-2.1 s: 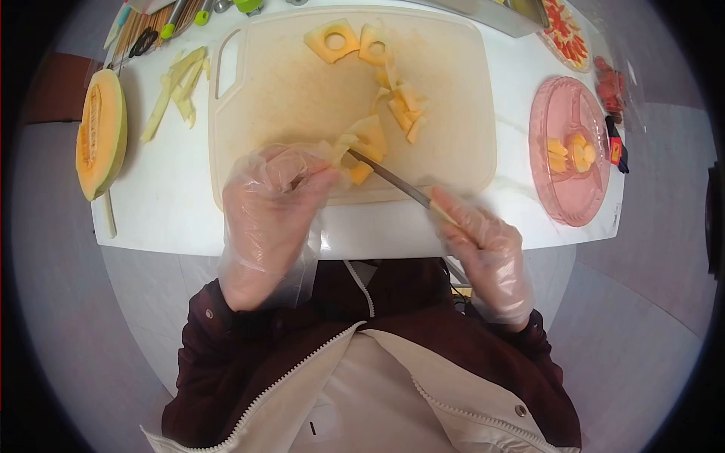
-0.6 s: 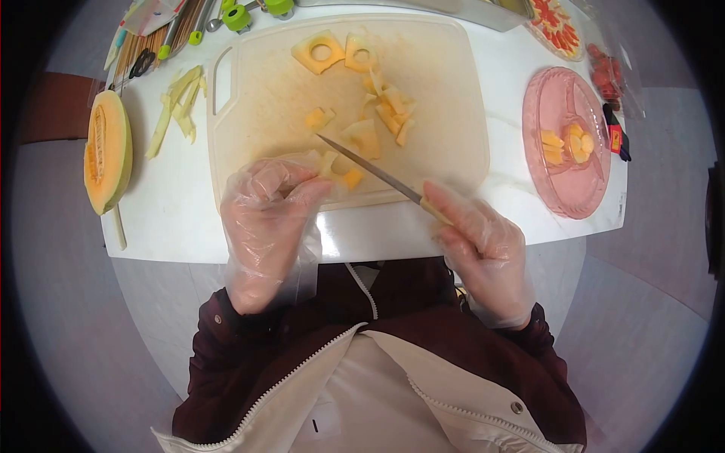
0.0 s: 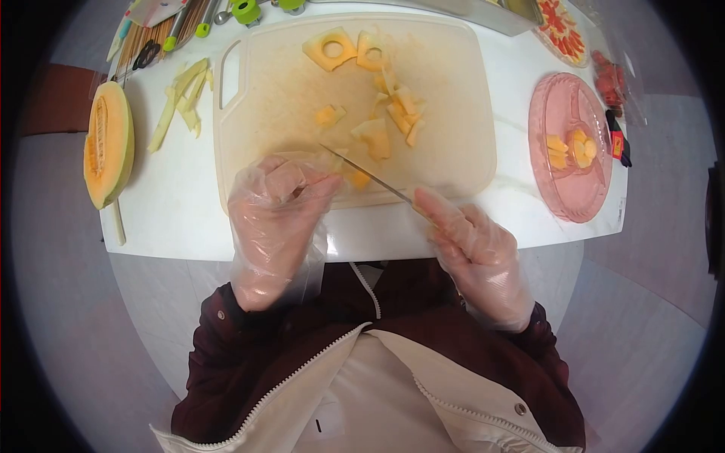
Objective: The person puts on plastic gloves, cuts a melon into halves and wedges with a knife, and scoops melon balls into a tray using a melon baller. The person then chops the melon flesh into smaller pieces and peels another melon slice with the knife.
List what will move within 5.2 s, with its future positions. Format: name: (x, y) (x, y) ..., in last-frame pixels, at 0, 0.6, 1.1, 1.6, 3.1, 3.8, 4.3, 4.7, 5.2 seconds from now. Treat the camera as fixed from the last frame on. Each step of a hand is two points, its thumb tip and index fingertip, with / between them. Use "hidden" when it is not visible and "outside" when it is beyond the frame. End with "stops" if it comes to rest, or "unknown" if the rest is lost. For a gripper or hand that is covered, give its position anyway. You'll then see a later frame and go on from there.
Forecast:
knife with pale handle: (394, 191) (382, 186) (404, 171) (396, 194) (397, 201) (375, 185) (400, 168) (413, 168) (404, 187)
melon piece with scooped hole: (349, 173) (345, 175) (335, 174) (347, 173) (347, 171) (333, 170) (318, 164) (318, 156) (291, 168)
left hand: (330, 185)/(319, 183) (326, 182)/(317, 181) (321, 185)/(309, 184) (331, 187)/(315, 183) (342, 189)/(333, 167) (344, 200)/(350, 173) (314, 185)/(309, 160) (304, 172)/(301, 155) (277, 190)/(266, 177)
right hand: (440, 240)/(420, 193) (426, 230)/(405, 184) (439, 219)/(429, 168) (444, 251)/(426, 195) (437, 243)/(414, 190) (420, 228)/(405, 177) (436, 217)/(435, 163) (446, 222)/(442, 167) (444, 230)/(433, 181)

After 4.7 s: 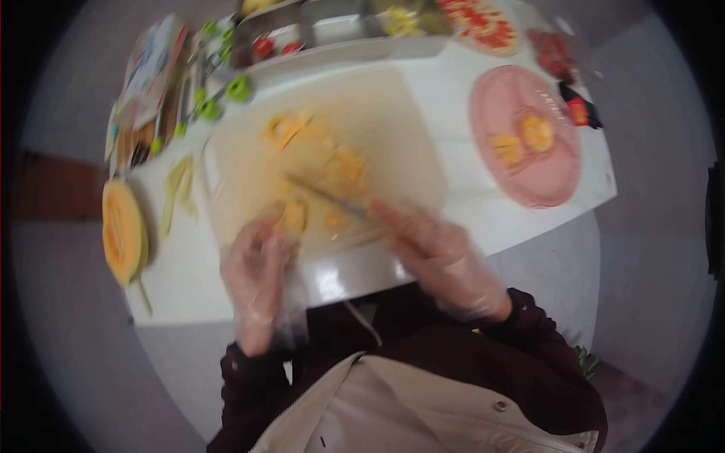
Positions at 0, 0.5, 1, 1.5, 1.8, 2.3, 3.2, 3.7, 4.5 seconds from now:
knife with pale handle: (357, 210) (359, 226) (358, 232) (313, 249) (309, 249) (322, 238) (339, 217) (347, 230) (338, 233)
melon piece with scooped hole: (292, 217) (274, 231) (281, 223) (281, 223) (281, 223) (281, 223) hidden hidden hidden
square melon piece with round hole: (282, 129) (282, 129) (282, 129) (282, 129) (282, 129) (262, 139) (275, 228) (288, 226) (290, 225)
left hand: (279, 234)/(276, 220) (264, 251)/(254, 243) (265, 257)/(252, 249) (194, 217)/(184, 194) (243, 145)/(242, 123) (254, 134)/(251, 130) (267, 253)/(248, 234) (284, 246)/(263, 235) (291, 242)/(268, 245)
right hand: (400, 246)/(379, 202) (403, 253)/(378, 215) (405, 257)/(377, 221) (372, 272)/(337, 238) (368, 273)/(335, 237) (351, 273)/(320, 239) (387, 253)/(368, 210) (393, 261)/(361, 226) (385, 262)/(348, 228)

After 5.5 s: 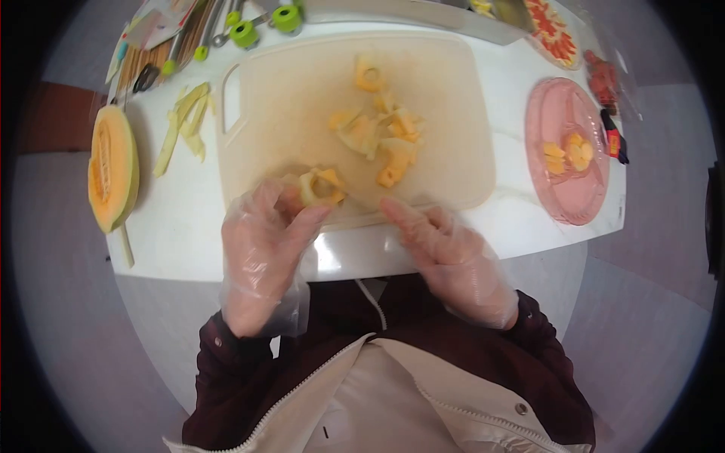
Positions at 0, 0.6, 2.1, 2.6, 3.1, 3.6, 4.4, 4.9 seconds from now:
knife with pale handle: (376, 205) (399, 209) (393, 219) (396, 214) (378, 215) (385, 223) (374, 217) (378, 207)
square melon piece with round hole: (322, 187) (330, 195) (335, 202) (334, 203) (332, 204) (333, 207) (326, 208) (332, 199)
left hand: (321, 208)/(291, 208) (317, 219)/(301, 205) (316, 218)/(306, 211) (305, 214)/(297, 215) (306, 217)/(298, 218) (310, 218)/(298, 216) (314, 218)/(299, 221) (323, 219)/(315, 200)
right hand: (414, 245)/(390, 199) (441, 255)/(423, 210) (441, 263)/(420, 220) (442, 253)/(424, 209) (427, 255)/(400, 214) (437, 263)/(413, 219) (419, 247)/(393, 206) (414, 238)/(406, 193)

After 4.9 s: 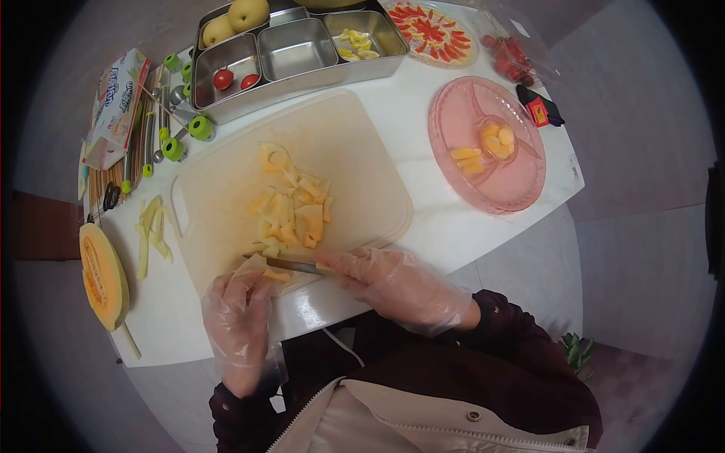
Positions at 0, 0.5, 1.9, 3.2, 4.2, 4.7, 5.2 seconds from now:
knife with pale handle: (306, 267) (331, 256) (315, 255) (321, 268) (302, 276) (315, 273) (320, 276)
square melon piece with round hole: (270, 271) (267, 257) (282, 276) (254, 277) (259, 273) (267, 275) (272, 274)
left hand: (265, 288)/(254, 275) (261, 282)/(250, 276) (264, 294)/(272, 252) (245, 296)/(237, 279) (246, 291)/(241, 280) (252, 295)/(244, 287) (259, 294)/(251, 290)
right hand: (345, 283)/(325, 249) (380, 279)/(352, 247) (358, 278)/(334, 247) (365, 293)/(339, 254) (355, 304)/(319, 269) (362, 296)/(333, 266) (376, 304)/(332, 274)

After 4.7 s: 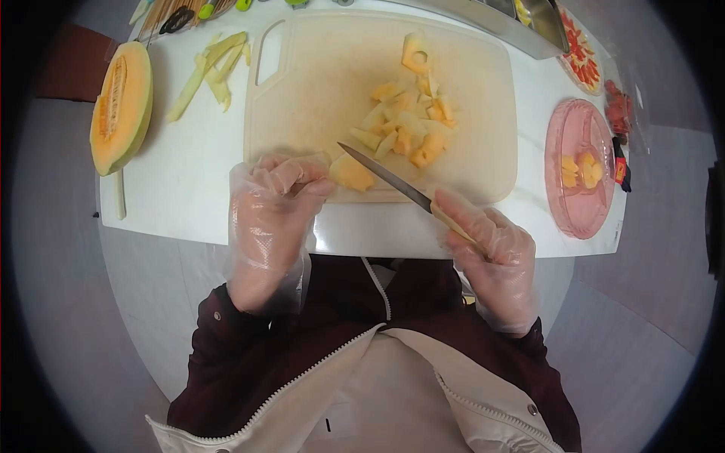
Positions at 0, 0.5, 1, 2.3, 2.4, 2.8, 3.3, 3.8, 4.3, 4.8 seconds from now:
knife with pale handle: (416, 196) (418, 202) (409, 201) (447, 171) (447, 181) (408, 204) (408, 208) (409, 208) (414, 204) (414, 210)
left hand: (322, 188)/(315, 175) (330, 191)/(322, 182) (336, 192)/(323, 184) (346, 185)/(326, 117) (316, 191)/(306, 142) (333, 193)/(328, 176) (336, 197)/(333, 188) (333, 194)/(326, 189) (328, 194)/(327, 188) (324, 185)/(320, 173)
right hand: (453, 244)/(443, 199) (459, 258)/(442, 207) (455, 248)/(432, 205) (479, 234)/(473, 188) (473, 236)/(476, 187) (451, 255)/(434, 213) (444, 254)/(433, 218) (449, 251)/(432, 218) (454, 252)/(440, 213) (451, 252)/(439, 223)

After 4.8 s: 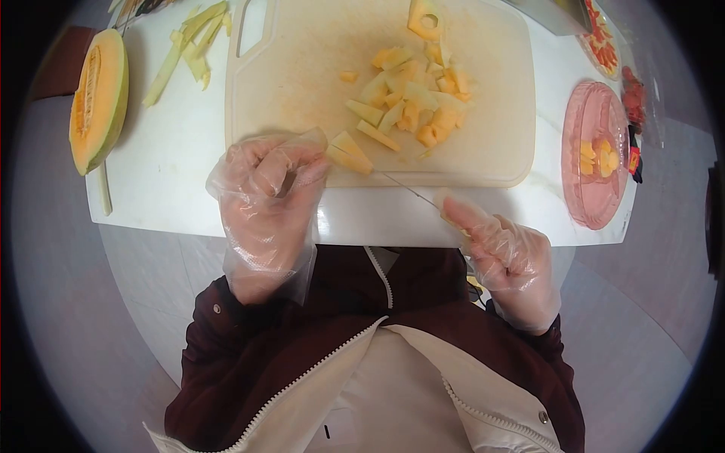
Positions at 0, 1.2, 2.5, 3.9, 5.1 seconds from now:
knife with pale handle: (421, 197) (411, 190) (403, 188) (414, 179) (440, 191)
left hand: (317, 168)/(311, 155) (327, 170)/(313, 156) (318, 171)/(305, 148) (338, 179)/(322, 140) (344, 184)/(330, 134)
right hand: (463, 246)/(451, 213) (459, 233)/(440, 198) (450, 233)/(426, 187) (462, 246)/(441, 182) (486, 238)/(470, 195)

